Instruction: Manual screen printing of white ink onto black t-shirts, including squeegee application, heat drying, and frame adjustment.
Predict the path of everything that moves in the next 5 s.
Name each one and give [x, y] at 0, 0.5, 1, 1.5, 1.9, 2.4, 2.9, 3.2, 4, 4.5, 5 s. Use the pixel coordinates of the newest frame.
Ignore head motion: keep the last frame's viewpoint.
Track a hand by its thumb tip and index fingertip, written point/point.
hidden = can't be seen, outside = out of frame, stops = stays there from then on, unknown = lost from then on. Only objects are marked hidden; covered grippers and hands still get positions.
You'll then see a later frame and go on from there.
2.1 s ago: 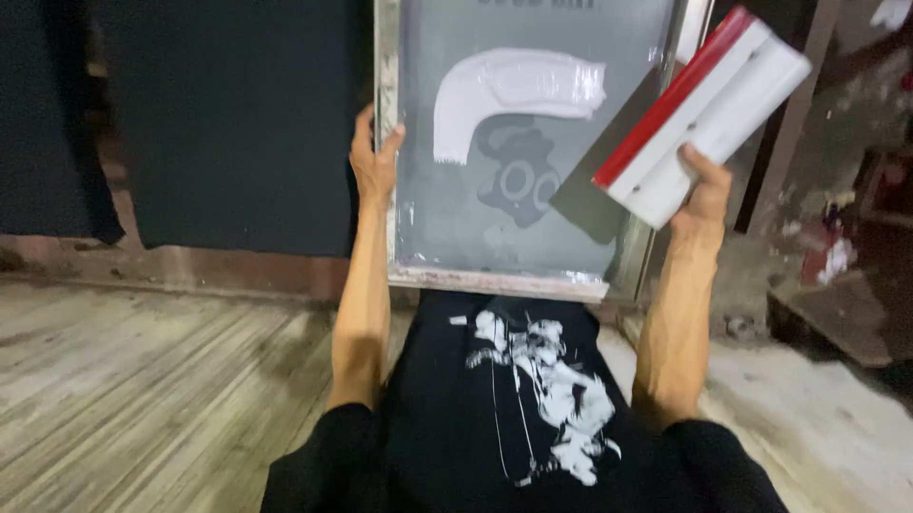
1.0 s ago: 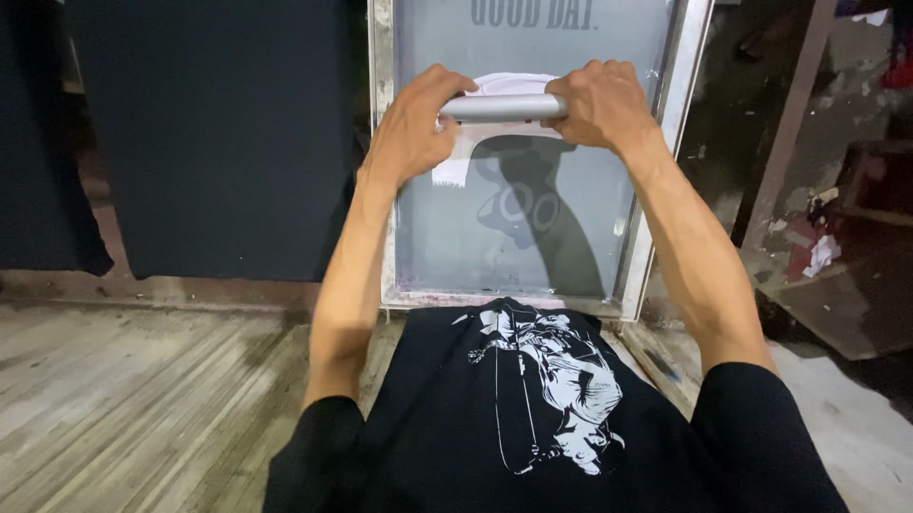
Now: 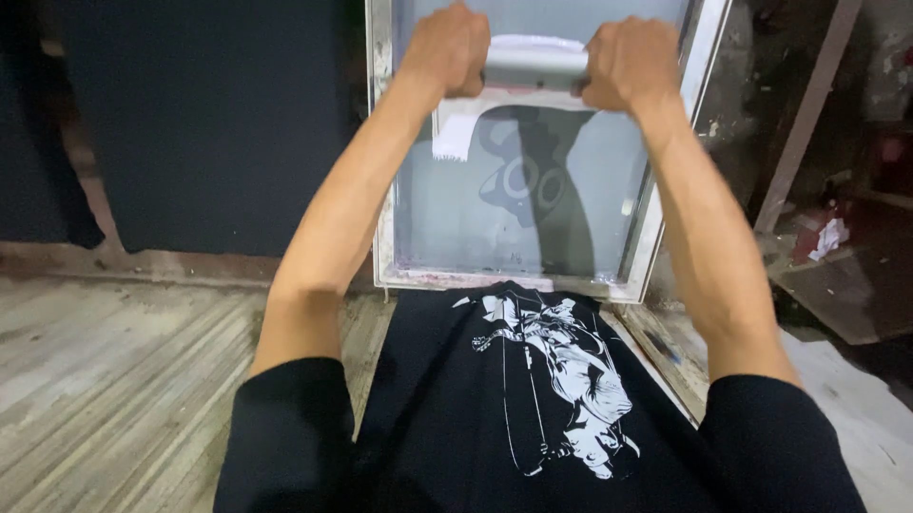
metal squeegee with red blade: [535, 68] [543, 89] [529, 88] [531, 88] [530, 91] [526, 116] [517, 228] [523, 186] [529, 112] [533, 95] [524, 102]
left hand: [458, 75]/[459, 67] [460, 104]/[464, 96] [484, 102]/[457, 93] [449, 94]/[458, 90] [442, 97]/[456, 95] [455, 120]/[454, 129] [462, 223]/[464, 221] [457, 203]/[458, 184] [460, 110]/[469, 108] [442, 99]/[457, 104] [441, 107]/[457, 107]
right hand: [582, 84]/[606, 67] [618, 103]/[609, 102] [581, 103]/[594, 100] [615, 108]/[600, 100] [605, 105]/[600, 105] [599, 129]/[593, 132] [571, 251]/[560, 232] [584, 206]/[578, 197] [595, 123]/[583, 123] [598, 109]/[596, 111] [592, 105]/[590, 116]

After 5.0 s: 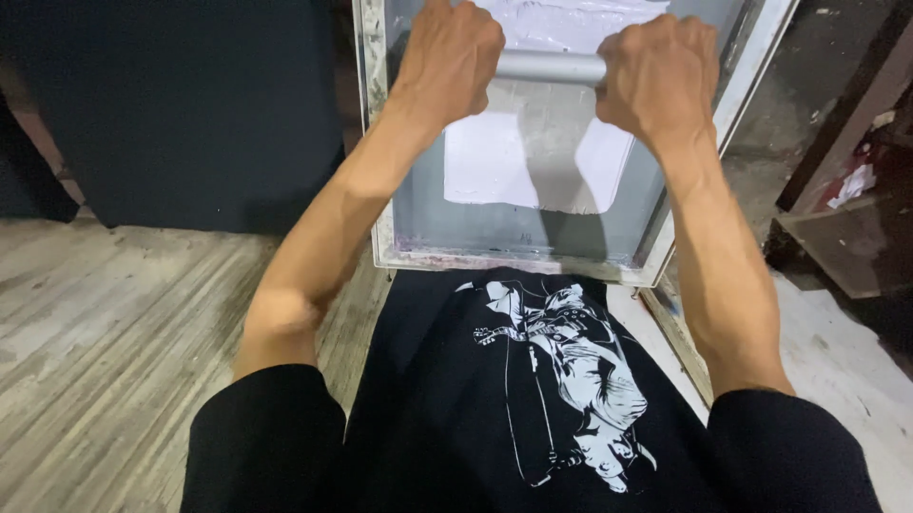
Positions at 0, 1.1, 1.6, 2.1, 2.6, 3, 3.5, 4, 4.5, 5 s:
metal squeegee with red blade: [548, 67] [531, 193] [549, 92] [564, 38] [558, 53] [555, 64] [541, 159] [531, 228] [555, 40] [539, 123]
left hand: [445, 69]/[466, 75] [456, 189]/[464, 202] [480, 78]/[490, 83] [462, 45]/[480, 62] [462, 59]/[477, 67] [450, 71]/[477, 75] [454, 158]/[470, 178] [474, 240]/[477, 234] [478, 44]/[478, 63] [447, 131]/[469, 140]
right hand: [630, 71]/[627, 88] [593, 208]/[599, 201] [621, 100]/[605, 91] [666, 55]/[628, 65] [643, 68]/[635, 71] [637, 86]/[632, 91] [611, 160]/[590, 160] [585, 248]/[578, 238] [632, 71]/[633, 57] [607, 121]/[610, 140]

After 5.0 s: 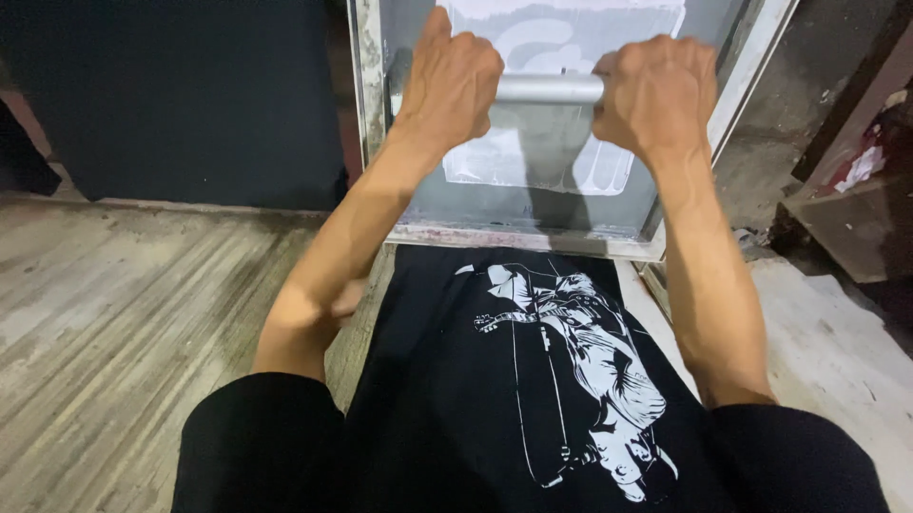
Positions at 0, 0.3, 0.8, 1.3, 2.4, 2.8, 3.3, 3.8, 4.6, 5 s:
metal squeegee with red blade: [545, 88] [538, 145] [530, 183] outside [549, 129] [524, 219] [531, 238] stops
aluminum screen printing frame: [553, 60] [553, 60] [553, 60] [553, 60] [553, 60] [553, 60] [553, 60] [562, 44] [566, 51] [566, 4]
left hand: [447, 94]/[470, 102] [469, 153]/[469, 165] [468, 202]/[470, 194] [456, 6]/[466, 22] [467, 133]/[482, 124] [472, 241]/[490, 216] [454, 220]/[423, 188] [358, 139]/[358, 141] [368, 145]/[368, 151] [368, 138]/[372, 153]
right hand: [619, 83]/[622, 104] [605, 144]/[597, 149] [587, 205]/[586, 186] [661, 38]/[653, 27] [635, 159]/[621, 145] [574, 240]/[567, 220] [623, 232]/[654, 224] [713, 184]/[694, 187] [717, 192]/[695, 196] [713, 180]/[684, 210]

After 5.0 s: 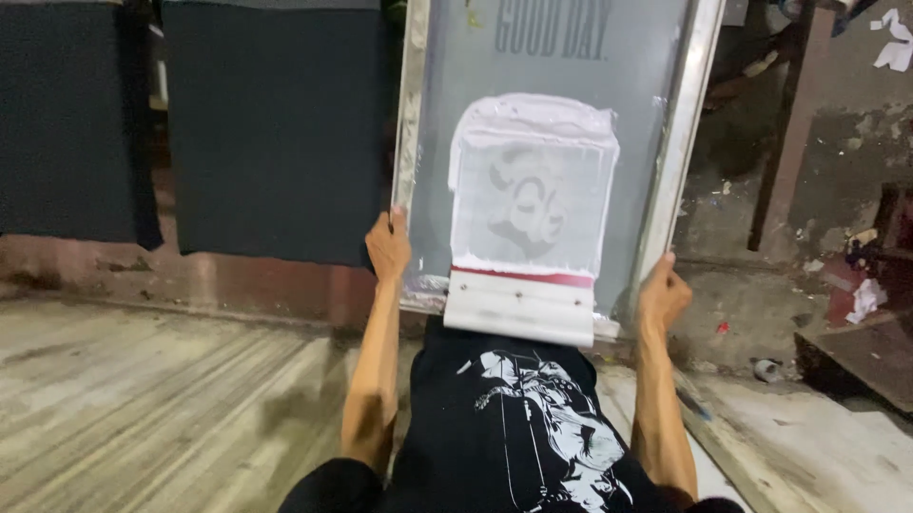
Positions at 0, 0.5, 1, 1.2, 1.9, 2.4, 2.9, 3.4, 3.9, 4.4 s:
left hand: [397, 210]/[398, 227] [406, 211]/[404, 226] [411, 218]/[393, 220] [404, 221]/[395, 228] [410, 209]/[391, 211] [401, 192]/[384, 179] [587, 240]/[588, 214] outside outside [905, 330]/[876, 311]
right hand: [671, 256]/[653, 282] [677, 254]/[659, 284] [678, 256]/[656, 279] [677, 254]/[658, 274] [667, 250]/[647, 271] [672, 243]/[679, 233] [716, 112]/[748, 14] [792, 408]/[779, 409] outside outside

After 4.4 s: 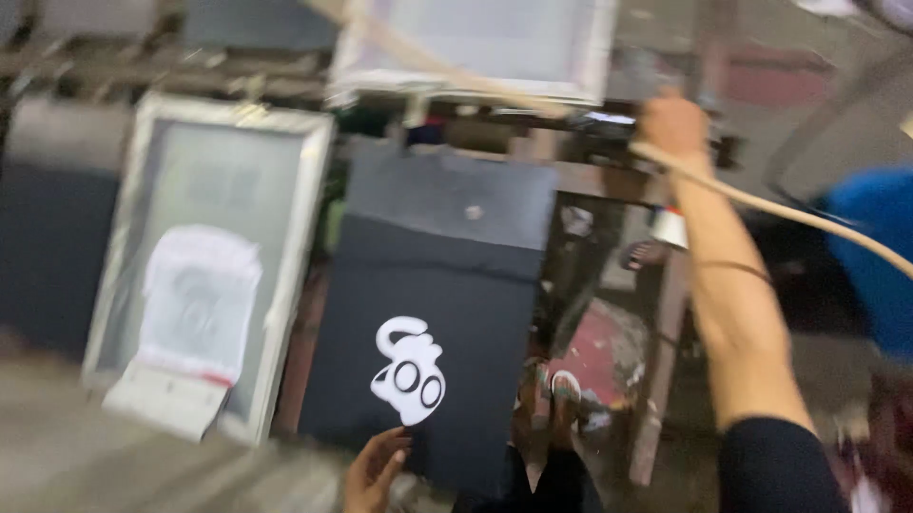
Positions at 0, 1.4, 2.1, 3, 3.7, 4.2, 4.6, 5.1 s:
metal squeegee with red blade: [167, 398] [167, 398] [167, 398] [161, 370] [165, 371] [154, 367] [175, 381] [174, 386]
aluminum screen printing frame: [210, 265] [210, 265] [198, 259] [243, 251] stops
small silver wrench: [605, 121] hidden hidden [30, 368] [61, 353] [48, 345] [48, 315] [91, 134]
left hand: [405, 452]/[404, 432] outside [58, 359]/[58, 352] [113, 248]/[126, 246] [122, 252]/[128, 250] [75, 370]/[104, 343] [93, 398]/[121, 376] [156, 149]/[152, 130]

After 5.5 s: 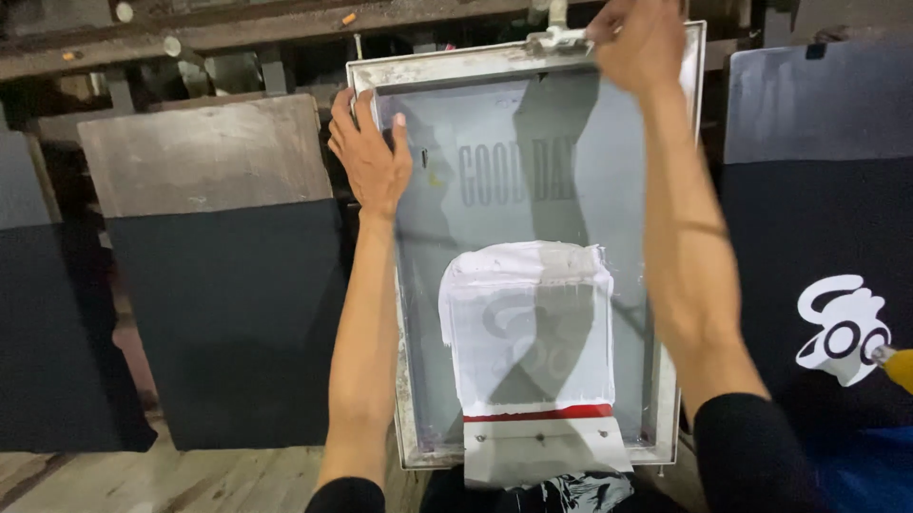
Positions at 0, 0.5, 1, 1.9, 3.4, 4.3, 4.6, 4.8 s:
small silver wrench: [588, 37] [570, 17] outside hidden [532, 41] [544, 42] [583, 16] [576, 20]
left hand: [395, 117]/[370, 96] [409, 117]/[386, 73] [476, 64]/[466, 15] [479, 55]/[471, 4] stops
right hand: [607, 45]/[592, 39] [591, 7]/[585, 10] outside/[665, 17] unknown

